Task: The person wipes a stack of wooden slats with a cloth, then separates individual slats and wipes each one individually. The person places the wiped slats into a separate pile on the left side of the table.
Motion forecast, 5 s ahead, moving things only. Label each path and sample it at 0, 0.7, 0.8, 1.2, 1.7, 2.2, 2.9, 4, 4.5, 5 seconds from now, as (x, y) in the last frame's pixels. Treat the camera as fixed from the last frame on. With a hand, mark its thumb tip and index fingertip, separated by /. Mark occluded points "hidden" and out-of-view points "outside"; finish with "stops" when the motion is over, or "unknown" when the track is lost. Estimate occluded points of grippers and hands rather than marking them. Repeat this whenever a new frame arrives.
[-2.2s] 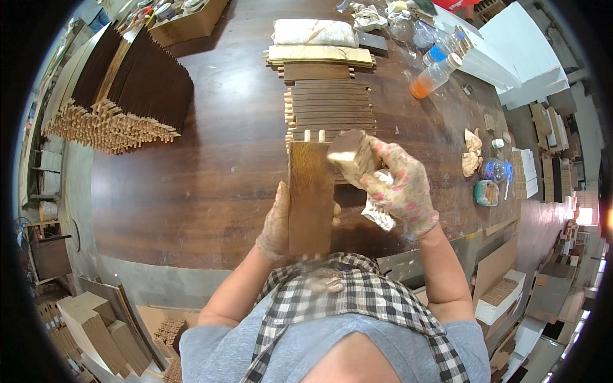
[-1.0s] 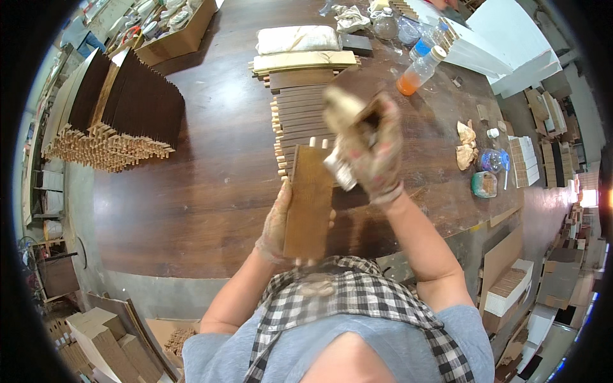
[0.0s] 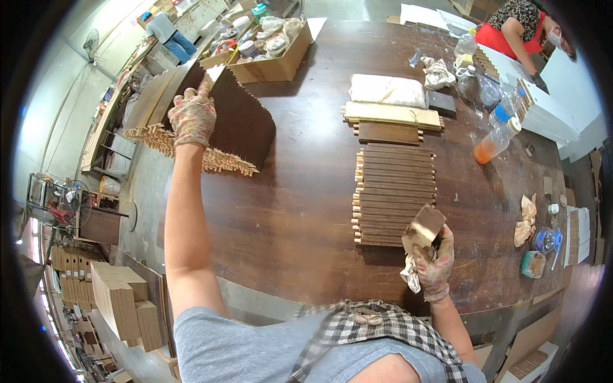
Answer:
brown wooden slat with dowels: hidden (391, 260) (390, 260) (385, 269) (372, 263) (372, 259) (354, 234) (368, 236) (376, 250) (382, 232)
brown and yellow sanding sponge: (424, 230) (478, 257) (475, 260) (432, 273) (420, 271) (438, 247) (428, 254) (397, 274) (424, 213) (449, 243)
crumpled white cloth: (411, 274) (453, 293) (452, 297) (438, 314) (435, 305) (443, 290) (430, 298) (416, 310) (434, 257) (436, 297)
left hand: (207, 103)/(203, 84) (382, 281)/(398, 259) (388, 277)/(402, 249) (384, 287)/(396, 252) (373, 281)/(386, 248) (374, 279)/(385, 243) (345, 217)/(364, 218) (342, 219)/(381, 225) (357, 229)/(382, 233) (358, 215)/(389, 223)
right hand: (413, 245)/(433, 219) (464, 266)/(485, 252) (462, 271)/(483, 256) (431, 291)/(448, 265) (421, 285)/(432, 260) (433, 265)/(449, 238) (428, 269)/(442, 241) (404, 289)/(413, 262) (427, 235)/(434, 205) (423, 271)/(448, 234)

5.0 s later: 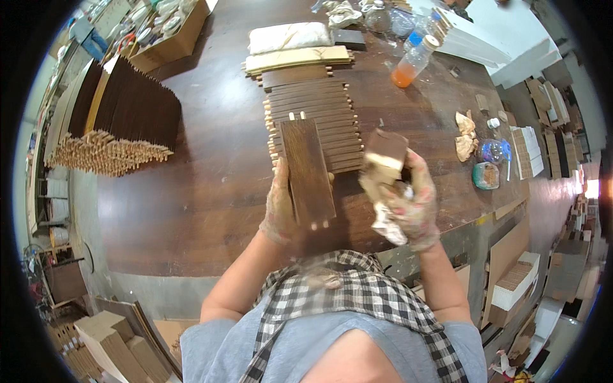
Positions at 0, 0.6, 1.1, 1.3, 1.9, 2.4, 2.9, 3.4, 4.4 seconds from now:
brown wooden slat with dowels: (307, 170) (319, 185) (331, 189) (320, 176) (328, 195) (298, 164) (364, 195) (332, 196) (306, 196)
brown and yellow sanding sponge: (384, 159) (362, 112) (373, 110) (322, 212) (377, 113) (366, 156) (459, 180) (389, 162) (352, 155)
crumpled white cloth: (389, 221) (348, 176) (356, 168) (339, 242) (359, 159) (355, 216) (430, 206) (359, 224) (374, 204)
left hand: (276, 158)/(314, 159) (291, 170)/(330, 173) (302, 169)/(339, 172) (292, 164)/(334, 168) (306, 176)/(334, 176) (295, 141)/(320, 140) (374, 173)/(379, 185) (370, 178)/(376, 184) (272, 173)/(319, 174)
right hand: (364, 196)/(380, 151) (341, 139)/(368, 111) (361, 131)/(384, 101) (314, 215)/(334, 175) (363, 139)/(370, 110) (345, 191)/(374, 161) (454, 191)/(462, 169) (366, 191)/(398, 163) (360, 175)/(370, 134)

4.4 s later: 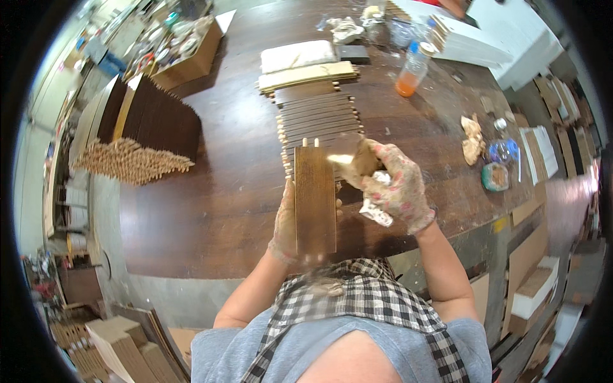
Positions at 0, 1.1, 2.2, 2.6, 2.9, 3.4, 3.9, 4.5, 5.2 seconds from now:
brown wooden slat with dowels: (315, 200) (317, 199) (285, 183) (257, 214) (252, 217) (127, 97) (124, 94) hidden hidden
brown wooden slat with dowels: hidden hidden hidden hidden hidden hidden hidden (339, 202) (327, 207)
brown and yellow sanding sponge: (354, 160) (285, 166) (336, 158) (366, 165) (358, 170) (352, 169) (370, 168) (411, 176) (382, 194)
crumpled white cloth: (376, 205) (312, 212) (357, 210) (380, 210) (374, 215) (369, 211) (380, 210) (411, 216) (402, 235)
left hand: (284, 180)/(327, 180) (292, 186)/(322, 177) (257, 167)/(291, 160) (260, 214)/(245, 190) (267, 230)/(239, 204) (135, 110)/(121, 88) (135, 104)/(130, 81) (337, 231)/(343, 205) (329, 226)/(323, 185)
right hand: (362, 178)/(370, 140) (292, 183)/(300, 149) (333, 183)/(339, 148) (366, 175)/(367, 159) (357, 182)/(359, 162) (354, 180)/(353, 160) (370, 177)/(371, 159) (407, 186)/(411, 173) (386, 212)/(396, 182)

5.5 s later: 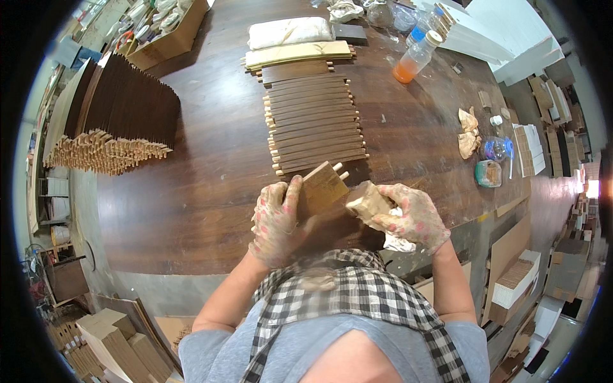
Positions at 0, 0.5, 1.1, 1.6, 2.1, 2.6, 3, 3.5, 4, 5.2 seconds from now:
brown wooden slat with dowels: (306, 199) (285, 168) (282, 167) (306, 189) (318, 203) (309, 201) (306, 203) (316, 202) (274, 181) (295, 184)
brown and yellow sanding sponge: (368, 203) (324, 212) (349, 197) (368, 135) (350, 94) (336, 159) (335, 157) (277, 165) (363, 134) (341, 145)
crumpled white cloth: (398, 237) (362, 252) (377, 235) (383, 183) (351, 141) (375, 210) (374, 206) (313, 217) (367, 195) (370, 194)
left hand: (308, 219)/(300, 176) (258, 157)/(295, 152) (253, 155)/(290, 149) (271, 173)/(316, 176) (289, 187)/(326, 196) (328, 212)/(316, 176) (321, 218)/(310, 179) (290, 187)/(321, 183) (257, 175)/(287, 154) (264, 178)/(308, 177)
right hand: (376, 219)/(380, 188) (337, 231)/(338, 195) (360, 215)/(360, 181) (367, 153)/(379, 123) (343, 108)/(365, 76) (347, 183)/(352, 148) (348, 179)/(352, 144) (290, 184)/(297, 142) (354, 156)/(373, 121) (349, 166)/(356, 130)

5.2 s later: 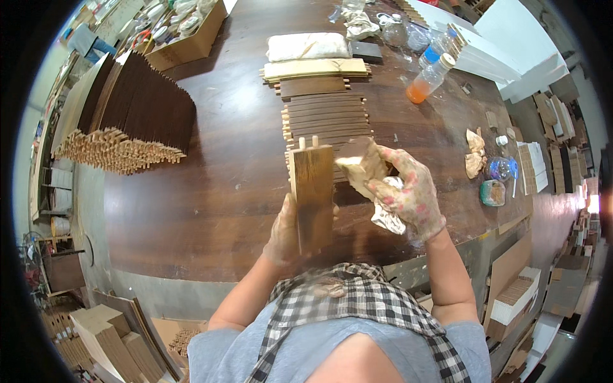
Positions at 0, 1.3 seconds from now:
brown and yellow sanding sponge: (362, 164) (310, 194)
crumpled white cloth: (387, 212) (331, 228)
left hand: (284, 191)/(325, 192) (296, 176)/(328, 177)
right hand: (368, 185)/(376, 150) (309, 213)/(325, 174)

